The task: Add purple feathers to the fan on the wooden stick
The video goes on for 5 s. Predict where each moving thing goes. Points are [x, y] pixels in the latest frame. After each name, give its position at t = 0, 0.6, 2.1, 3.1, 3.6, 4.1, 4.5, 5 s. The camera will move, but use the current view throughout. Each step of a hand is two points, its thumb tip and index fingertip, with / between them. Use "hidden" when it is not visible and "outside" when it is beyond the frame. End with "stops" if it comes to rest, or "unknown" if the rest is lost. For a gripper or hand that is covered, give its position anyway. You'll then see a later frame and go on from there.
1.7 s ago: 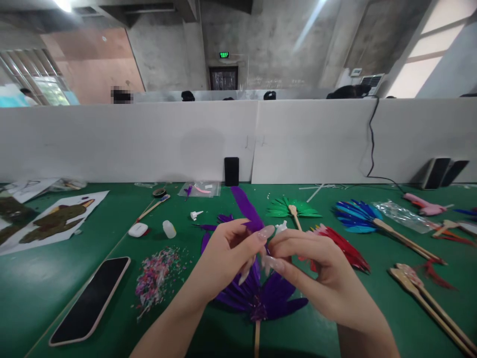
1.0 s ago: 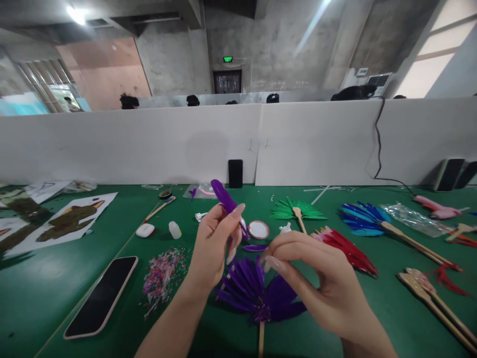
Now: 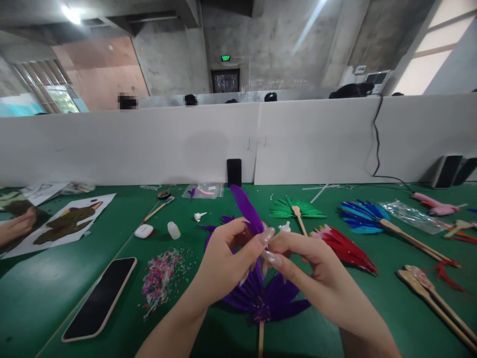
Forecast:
purple feather fan on a wooden stick: [260, 300] [260, 300] [260, 300] [260, 300] [260, 300] [260, 300] [261, 298] [238, 327]
long purple feather: [247, 210] [245, 209] [250, 211] [247, 213] [229, 204] [203, 200] [225, 200] [243, 229]
left hand: [276, 235]/[266, 248] [274, 232]/[261, 249] [270, 224]/[256, 246] [263, 222]/[262, 240] [253, 224]/[245, 234] [224, 216]/[217, 228] [240, 205]/[242, 220] [256, 241]/[249, 243]
right hand: [267, 255]/[273, 274] [264, 258]/[269, 270] [268, 251]/[279, 273] [281, 241]/[277, 255] [249, 244]/[251, 251] [197, 280]/[195, 278] outside outside

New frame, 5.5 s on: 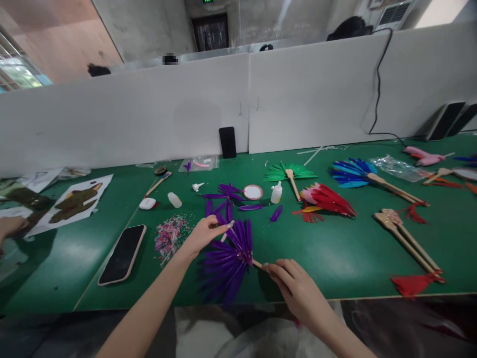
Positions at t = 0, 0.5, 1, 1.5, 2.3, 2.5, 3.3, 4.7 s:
long purple feather: [223, 222] [228, 235] [230, 235] [231, 238] [231, 238] [231, 237] [233, 239] [237, 235]
left hand: [232, 223]/[226, 233] [233, 236]/[228, 242] [233, 238]/[225, 238] [230, 230]/[225, 236] [226, 228]/[224, 234] [224, 222]/[224, 231] [234, 221]/[231, 229] [245, 221]/[241, 225]
right hand: [275, 274]/[264, 269] [253, 278]/[248, 247] [246, 284]/[238, 253] stops

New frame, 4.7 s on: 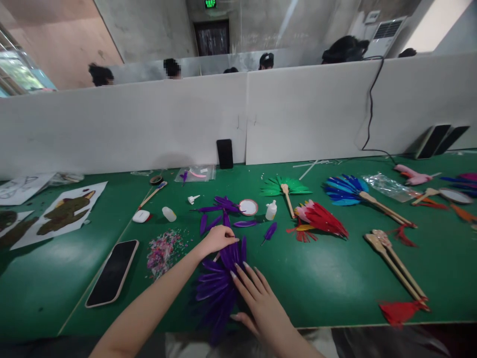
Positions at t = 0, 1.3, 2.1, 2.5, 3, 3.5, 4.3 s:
left hand: [240, 240]/[236, 244] [197, 268]/[199, 261] [175, 322]/[176, 300] [188, 288]/[190, 273] [218, 243]/[219, 238] [226, 243]/[227, 241] [236, 241]/[234, 239]

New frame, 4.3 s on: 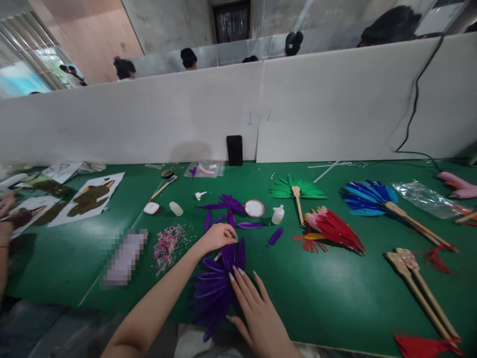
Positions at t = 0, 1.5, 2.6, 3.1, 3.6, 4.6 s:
left hand: [238, 242]/[236, 240] [242, 240]/[240, 238] [247, 239]/[246, 235] [247, 237]/[246, 233] [245, 236]/[245, 232] [202, 250]/[205, 248]
right hand: [234, 310]/[230, 279] [235, 310]/[229, 280] [235, 311]/[229, 281] [236, 311]/[229, 282] [237, 311]/[229, 282] [250, 300]/[247, 275]

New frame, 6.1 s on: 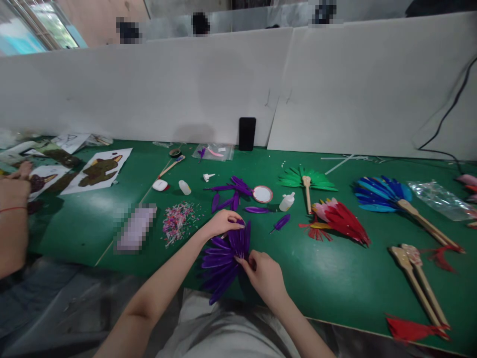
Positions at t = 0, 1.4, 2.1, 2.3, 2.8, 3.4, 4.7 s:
left hand: [245, 228]/[244, 225] [241, 227]/[239, 231] [243, 222]/[235, 233] [245, 224]/[236, 231] [244, 224]/[239, 229] [241, 218]/[236, 229] [194, 221]/[195, 218]
right hand: [239, 257]/[250, 269] [241, 255]/[253, 267] [241, 235]/[247, 241] [241, 235]/[249, 242] [238, 234]/[251, 244] [238, 234]/[249, 243] [275, 224]/[284, 229]

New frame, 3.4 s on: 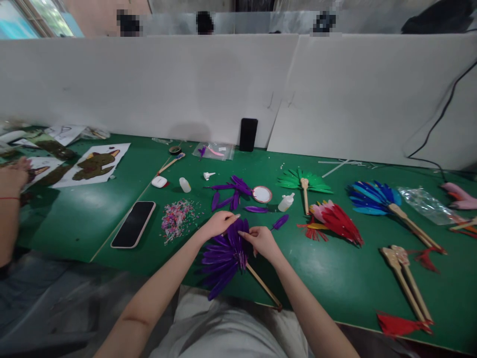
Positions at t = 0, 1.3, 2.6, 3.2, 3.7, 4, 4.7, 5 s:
small purple feather: [280, 222] [280, 223] [274, 217] [272, 232] [282, 248] [266, 279] [221, 258] [217, 245]
left hand: [242, 216]/[237, 227] [195, 218]/[196, 215] [198, 226]/[202, 221] [252, 245]/[254, 259] [251, 252]/[249, 269] [263, 303]/[255, 316] [232, 271]/[230, 269] [223, 242]/[218, 247]
right hand: [238, 232]/[248, 242] [274, 224]/[282, 228] [277, 221]/[281, 224] [269, 232]/[272, 224] [280, 248]/[278, 244] [262, 279]/[260, 272] [224, 299]/[232, 317] [236, 284]/[242, 302]

